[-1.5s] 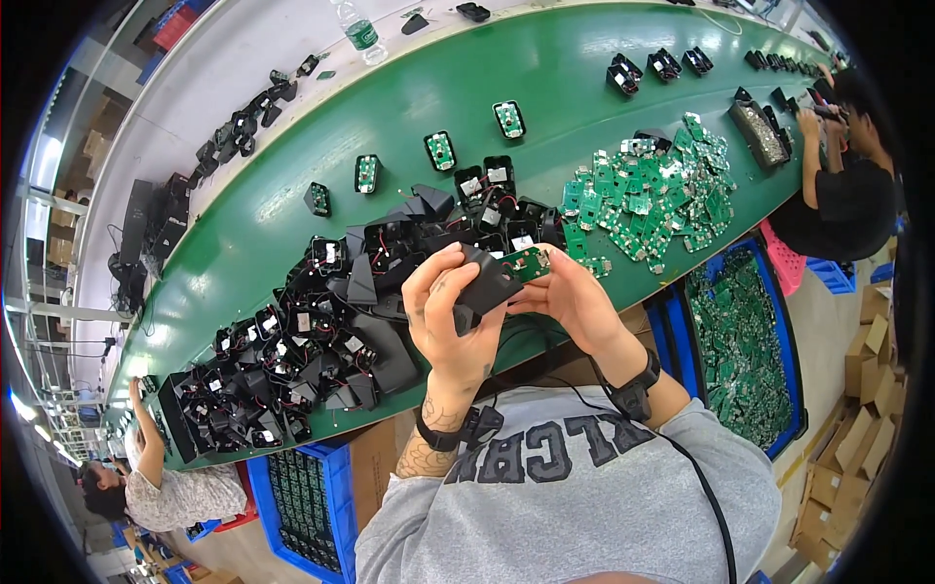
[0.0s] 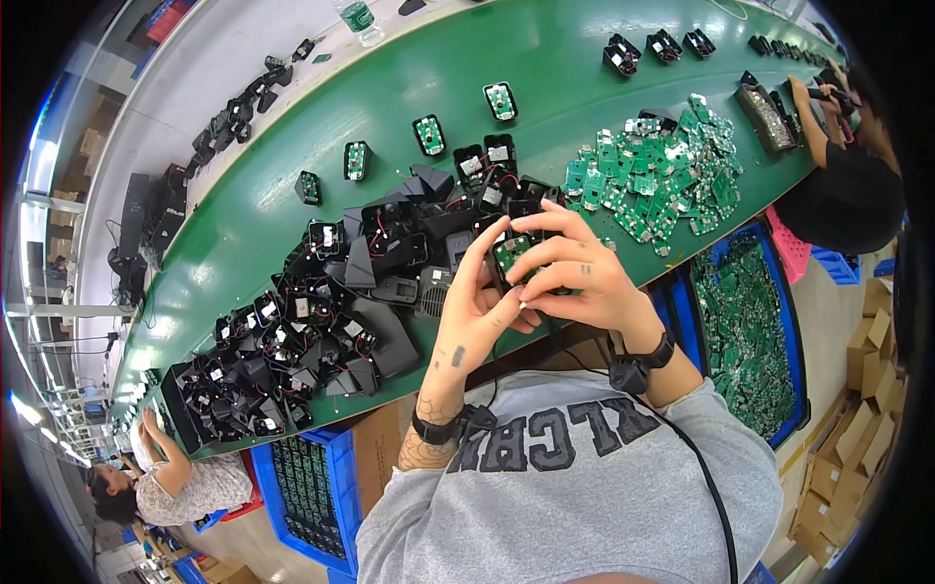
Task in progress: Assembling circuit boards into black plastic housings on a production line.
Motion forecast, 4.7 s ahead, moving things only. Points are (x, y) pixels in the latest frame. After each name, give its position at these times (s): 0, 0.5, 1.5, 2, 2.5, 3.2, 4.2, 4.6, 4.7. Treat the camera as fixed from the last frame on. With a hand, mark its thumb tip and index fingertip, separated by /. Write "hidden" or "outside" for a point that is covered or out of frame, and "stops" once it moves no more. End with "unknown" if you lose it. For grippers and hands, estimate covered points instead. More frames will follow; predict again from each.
black plastic housing: (507, 263) (503, 268) (504, 273) (501, 277) (502, 286) (507, 297) (496, 340) (507, 348) (501, 346)
green circuit board: (513, 255) (510, 262) (532, 268) (532, 271) (535, 277) (540, 277) (528, 279) (542, 288) (539, 287)
left hand: (522, 291)/(494, 219) (526, 276)/(497, 227) (531, 299)/(520, 233) (524, 302)/(524, 241) (530, 303)/(520, 253) (539, 307)/(493, 257) (535, 300)/(502, 309) (542, 325)/(529, 327) (540, 310)/(520, 320)
right hand: (533, 303)/(530, 294) (536, 278)/(537, 270) (537, 298)/(540, 289) (537, 296)/(536, 288) (543, 296)/(539, 290) (553, 280)/(551, 275) (541, 298)/(548, 298) stops

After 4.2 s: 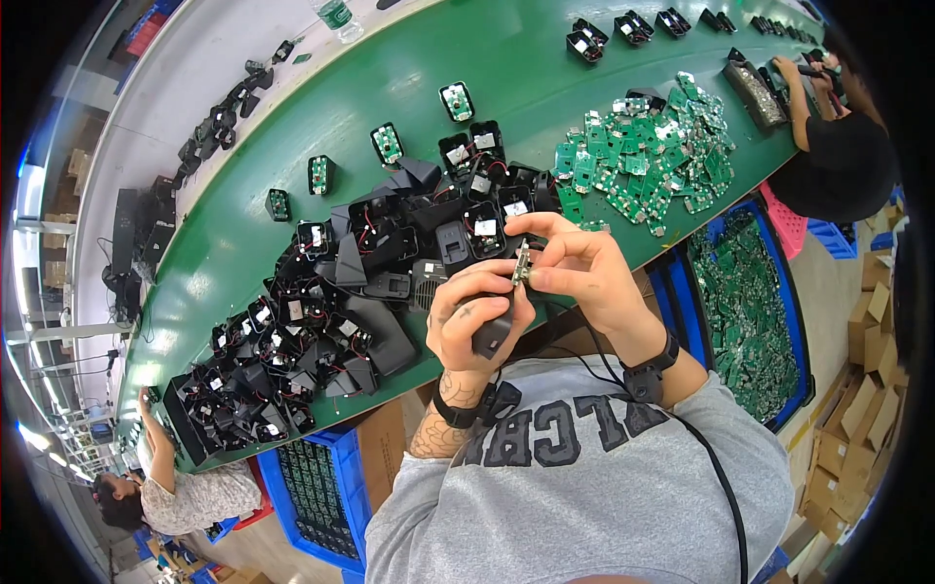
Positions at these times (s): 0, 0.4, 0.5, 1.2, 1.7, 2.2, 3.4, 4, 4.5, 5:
black plastic housing: (492, 330) (505, 338) (497, 337) (458, 279) (483, 274) (496, 273) (518, 68) stops
green circuit board: (522, 266) (537, 274) (533, 275) (509, 264) (499, 275) (497, 269) (518, 68) stops
black plastic housing: (583, 45) (583, 45) (583, 45) (583, 45) (583, 45) (583, 45) (583, 45) (590, 39) (541, 224) (535, 243)
left hand: (529, 286)/(496, 298) (539, 312)/(525, 315) (535, 297)/(515, 309) (488, 258)/(456, 238) (499, 270)/(478, 223) (517, 289)/(483, 226) (464, 269)/(412, 222) (402, 318)/(394, 289) (511, 253)/(494, 210) (512, 265)/(498, 230)
right hand: (536, 285)/(544, 284) (540, 290)/(550, 289) (537, 287)/(548, 286) (544, 309)/(524, 258) (532, 302)/(512, 271) (541, 298)/(518, 275) (492, 79)/(492, 60) (577, 71)/(545, 40) (546, 287)/(541, 244) (603, 243)/(602, 228)

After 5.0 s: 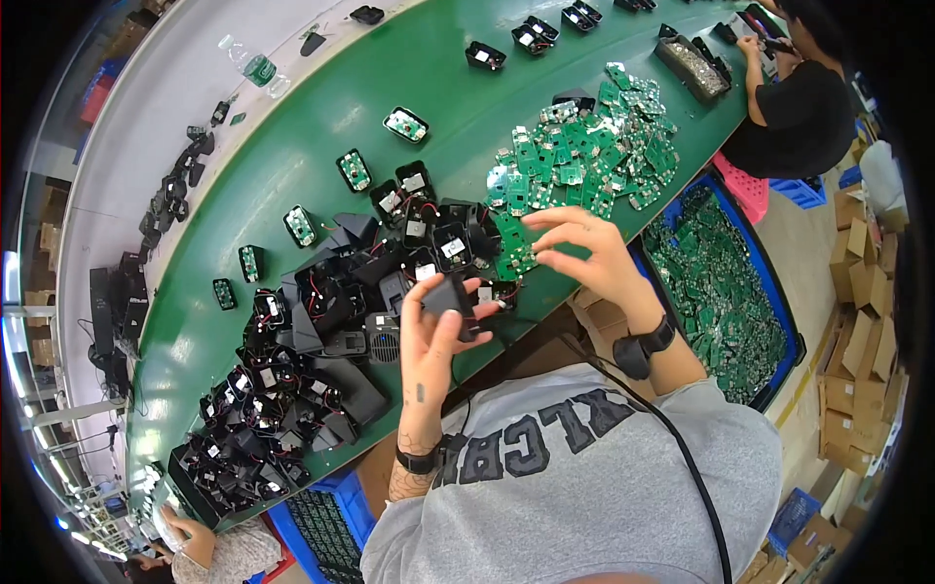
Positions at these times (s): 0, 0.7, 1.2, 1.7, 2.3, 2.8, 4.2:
black plastic housing: (450, 305) (464, 283) (461, 282) (472, 296) (463, 321) (475, 324) (495, 337)
green circuit board: (516, 261) (513, 270) (490, 287) (479, 294) (482, 320) (496, 319) (499, 335)
left hand: (454, 309)/(437, 275) (489, 302)/(444, 256) (488, 301)/(446, 260) (496, 305)/(474, 268) (504, 344)/(463, 302) (518, 345)/(490, 307) (460, 317)/(481, 288)
right hand: (544, 267)/(541, 252) (525, 281)/(509, 266) (509, 306)/(497, 282) (510, 290)/(501, 262) (512, 314)/(511, 303) (513, 320)/(517, 316) (532, 361)/(496, 327)

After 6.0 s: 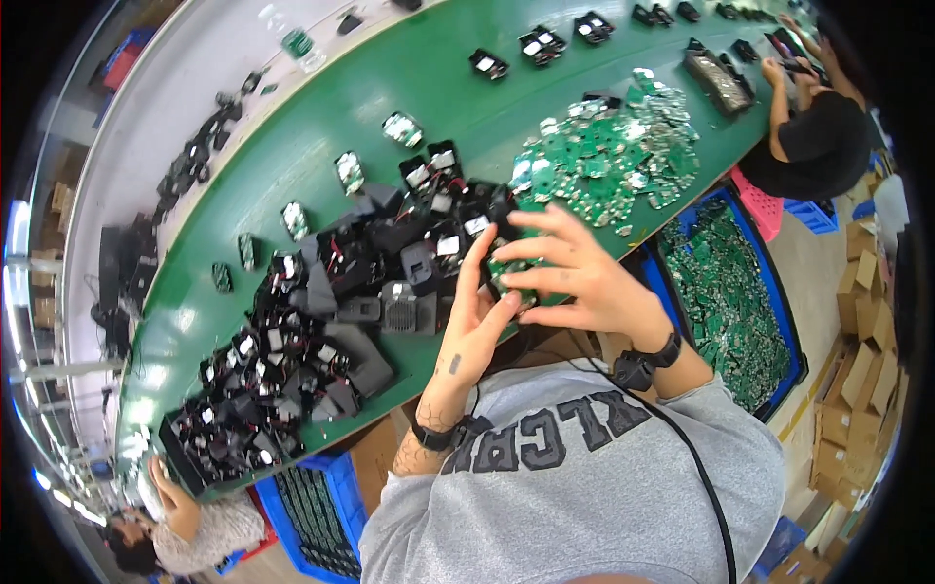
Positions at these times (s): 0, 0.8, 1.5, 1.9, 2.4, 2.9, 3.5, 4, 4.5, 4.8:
black plastic housing: (505, 270) (529, 270) (533, 88) (407, 139) stops
green circuit board: (508, 272) (531, 268) (533, 87) (407, 137) stops
black plastic housing: (488, 64) (488, 64) (488, 64) (473, 74) (404, 230) (493, 288) (443, 275) (449, 258) (454, 261) (467, 263)
green circuit board: hidden hidden hidden hidden hidden hidden (536, 159) (514, 239) (507, 260) (498, 259)
left hand: (523, 297)/(490, 231) (518, 276)/(487, 216) (331, 426)/(338, 394) outside (423, 294)/(380, 248) (510, 304)/(478, 255) (454, 288)/(429, 252) (477, 275)/(420, 230) (484, 271)/(431, 236) (490, 281)/(447, 233)
right hand: (533, 318)/(518, 285) (508, 268)/(495, 234) (510, 93)/(510, 73) (431, 103)/(434, 80) (452, 237)/(464, 210) (539, 285)/(543, 274) (535, 185)/(516, 141) (551, 231)/(512, 240) (533, 251)/(498, 259) (509, 286)/(501, 248)

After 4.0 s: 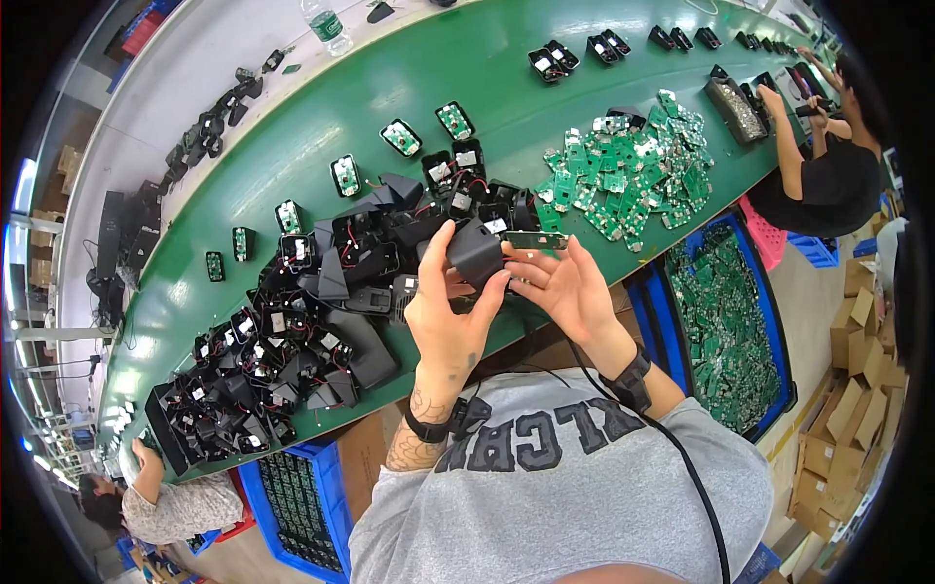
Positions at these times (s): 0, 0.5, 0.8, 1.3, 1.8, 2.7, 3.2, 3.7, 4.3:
black plastic housing: (476, 253) (480, 255) (491, 259) (503, 268) (495, 265) (493, 280) (495, 280) (497, 291) (498, 297)
green circuit board: (535, 241) (525, 261) (516, 259) (520, 263) (508, 255) (517, 264) (521, 264) (522, 276) (516, 297)
left hand: (496, 273)/(444, 222) (503, 270)/(454, 229) (508, 280)/(469, 227) (524, 288)/(506, 237) (519, 280)/(486, 236) (511, 283)/(490, 248) (509, 290)/(499, 252) (517, 295)/(502, 260) (521, 312)/(499, 263)
right hand: (572, 237)/(532, 242) (552, 255)/(516, 260) (525, 287)/(521, 249) (531, 276)/(525, 262) (520, 263)/(526, 252) (523, 280)/(517, 285) (528, 278)/(517, 282) (528, 289)/(528, 275) (540, 328)/(527, 276)

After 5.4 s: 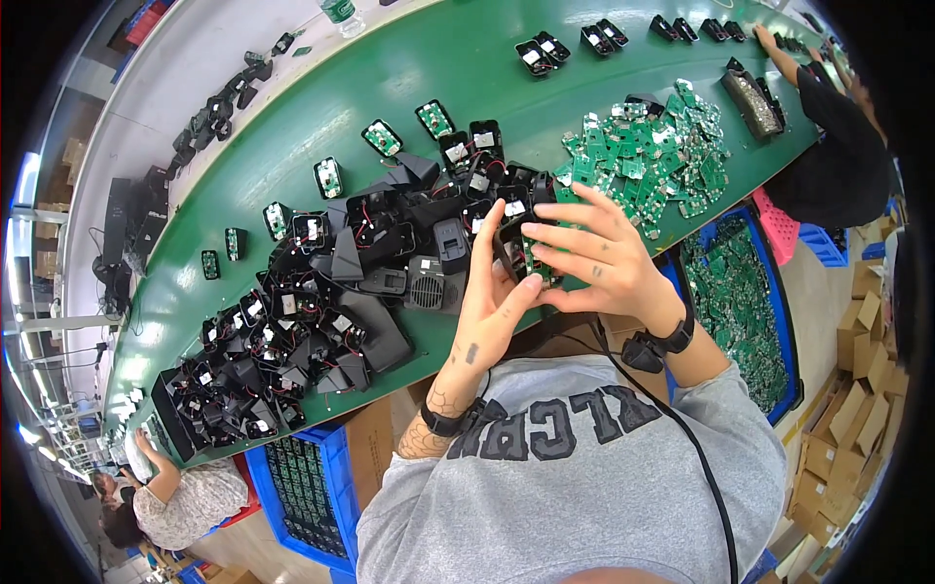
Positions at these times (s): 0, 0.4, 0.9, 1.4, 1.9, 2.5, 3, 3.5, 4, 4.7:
black plastic housing: (522, 254) (528, 257) (529, 263) (535, 269) (497, 232) (463, 100) (454, 102) stops
green circuit board: (536, 258) (536, 258) (530, 261) (536, 267) (498, 230) (463, 98) (454, 100) stops
black plastic housing: (535, 58) (535, 58) (535, 58) (535, 58) (535, 58) (535, 58) (510, 58) (536, 50) (609, 351) (644, 297)
left hand: (530, 277)/(497, 204) (545, 283)/(509, 208) (540, 282)/(519, 220) (539, 279)/(519, 241) (513, 256)/(457, 207) (493, 358)/(500, 347) (506, 371)/(509, 360) (510, 332)/(510, 319) (554, 359)/(554, 350) (580, 312)/(616, 330)
right hand: (547, 291)/(539, 253) (552, 292)/(541, 257) (544, 302)/(534, 269) (524, 278)/(502, 235) (486, 235)/(465, 204) (456, 99)/(459, 74) (541, 83)/(500, 49) (566, 91)/(561, 51) (615, 375)/(623, 347) (622, 328)/(635, 297)

